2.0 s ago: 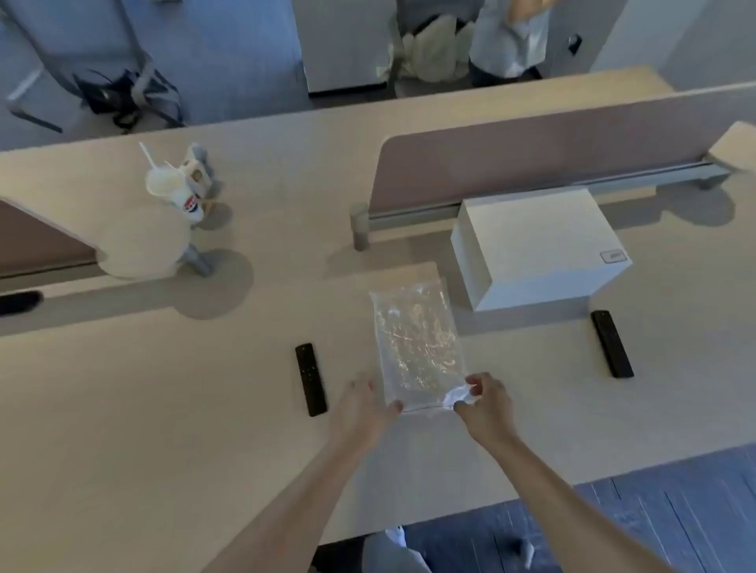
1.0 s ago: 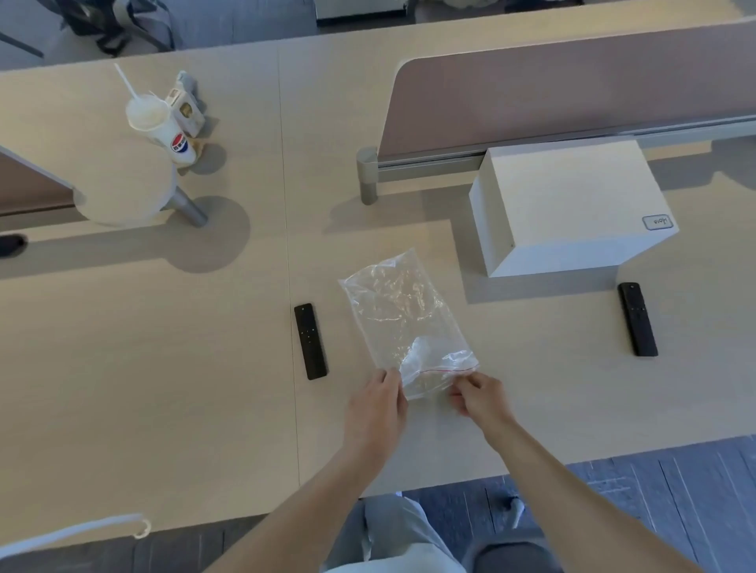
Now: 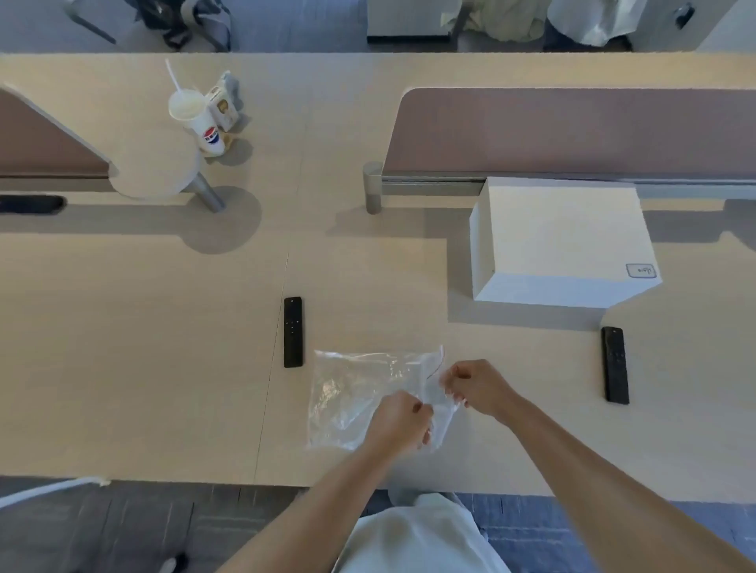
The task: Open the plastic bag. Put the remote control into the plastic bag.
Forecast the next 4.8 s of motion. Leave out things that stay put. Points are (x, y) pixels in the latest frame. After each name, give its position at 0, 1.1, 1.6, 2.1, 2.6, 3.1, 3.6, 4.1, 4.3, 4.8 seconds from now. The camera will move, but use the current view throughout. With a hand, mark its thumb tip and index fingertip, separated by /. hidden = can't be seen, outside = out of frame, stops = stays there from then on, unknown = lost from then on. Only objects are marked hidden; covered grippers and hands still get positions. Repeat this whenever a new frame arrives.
clear plastic zip bag: (376, 397) (271, 416) (279, 419) (294, 409) (315, 408) (308, 409) (319, 401) (381, 356) (406, 353) (438, 355)
black remote control: (293, 332) (293, 332) (286, 330) (345, 300) (397, 388) (362, 391) (359, 386) (412, 356) (424, 354) (436, 343)
black remote control: (614, 365) (614, 365) (614, 365) (614, 365) (614, 365) (614, 365) (614, 365) (614, 365) (614, 365) (628, 358)
left hand: (423, 410)/(427, 439) (276, 401)/(291, 421) (293, 400)/(306, 420) (328, 383)/(335, 405) (359, 381)/(365, 402) (357, 395)/(361, 414) (350, 400)/(356, 418) (394, 371)/(397, 385) (419, 358)/(427, 375) (475, 365)/(469, 386)
right hand: (453, 385)/(448, 395) (305, 338)/(306, 347) (278, 335)/(290, 328) (343, 306)/(346, 308) (404, 389)/(400, 393) (378, 393)/(383, 379) (382, 379)/(382, 385) (431, 340)/(431, 351) (466, 340)/(461, 347) (605, 374)/(608, 371)

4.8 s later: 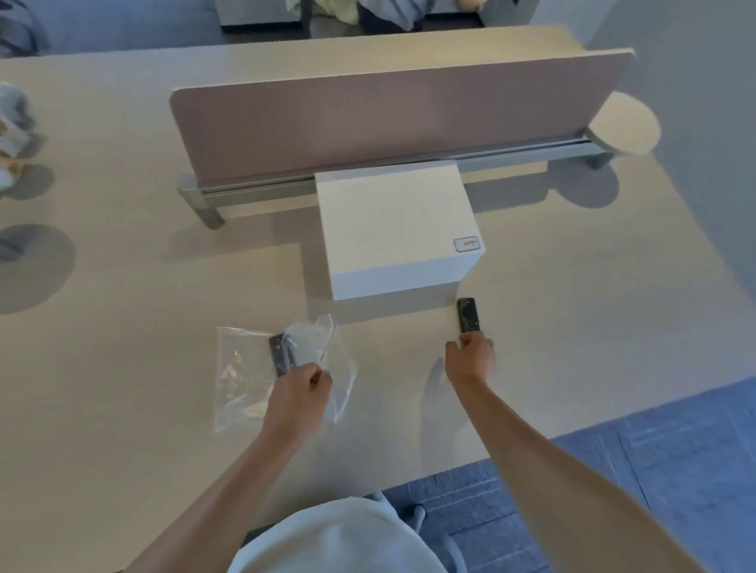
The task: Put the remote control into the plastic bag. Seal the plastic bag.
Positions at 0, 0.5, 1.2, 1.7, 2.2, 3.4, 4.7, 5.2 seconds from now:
clear plastic zip bag: (281, 373) (297, 372) (290, 371) (288, 369) (296, 369) (331, 387) (333, 386) (332, 381)
black remote control: (282, 360) (296, 362) (291, 362) (288, 360) (290, 361) (320, 392) (334, 390) (329, 386)
black remote control: (470, 327) (461, 334) (351, 377) (324, 361) (333, 380) (327, 389) (337, 383) (332, 379)
left hand: (320, 375)/(316, 398) (337, 380)/(332, 401) (335, 378)/(332, 395) (330, 379)/(328, 396) (341, 329)/(343, 324) (299, 338)/(308, 340) (319, 351)/(326, 353) (307, 349)/(315, 353)
right hand: (454, 347)/(459, 343) (459, 350)/(468, 350) (364, 388)/(361, 390) (357, 385)/(345, 382) (354, 411)/(354, 417) (416, 386)/(414, 390) (337, 358)/(341, 356) (367, 360)/(369, 360)

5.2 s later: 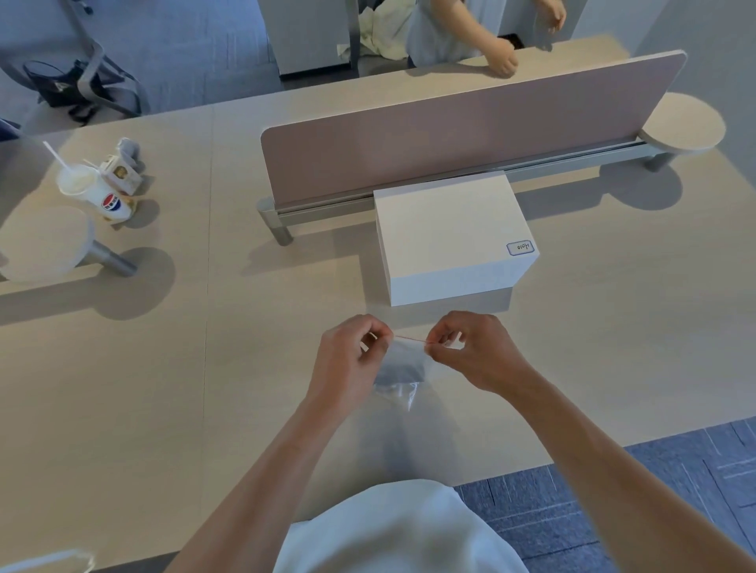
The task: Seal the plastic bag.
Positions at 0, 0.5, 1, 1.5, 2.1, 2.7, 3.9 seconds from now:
clear plastic zip bag: (402, 369) (401, 363) (404, 353) (379, 342) (331, 324) (303, 258) (327, 334)
black remote control: (398, 375) (395, 372) (391, 365) (382, 361) (340, 346) (315, 292) (311, 283)
black remote control: (400, 367) (398, 365) (393, 358) (383, 355) (340, 341) (315, 288) (313, 288)
left hand: (379, 340)/(386, 342) (378, 338)/(383, 342) (360, 332)/(367, 336) (313, 331)/(323, 331) (259, 328)/(268, 322) (232, 248)/(243, 238) (312, 369)/(320, 404)
right hand: (432, 351)/(434, 351) (439, 350)/(441, 350) (482, 343)/(485, 343) (446, 307)/(456, 311) (397, 279)/(402, 284) (356, 206)/(357, 210) (392, 384)/(390, 392)

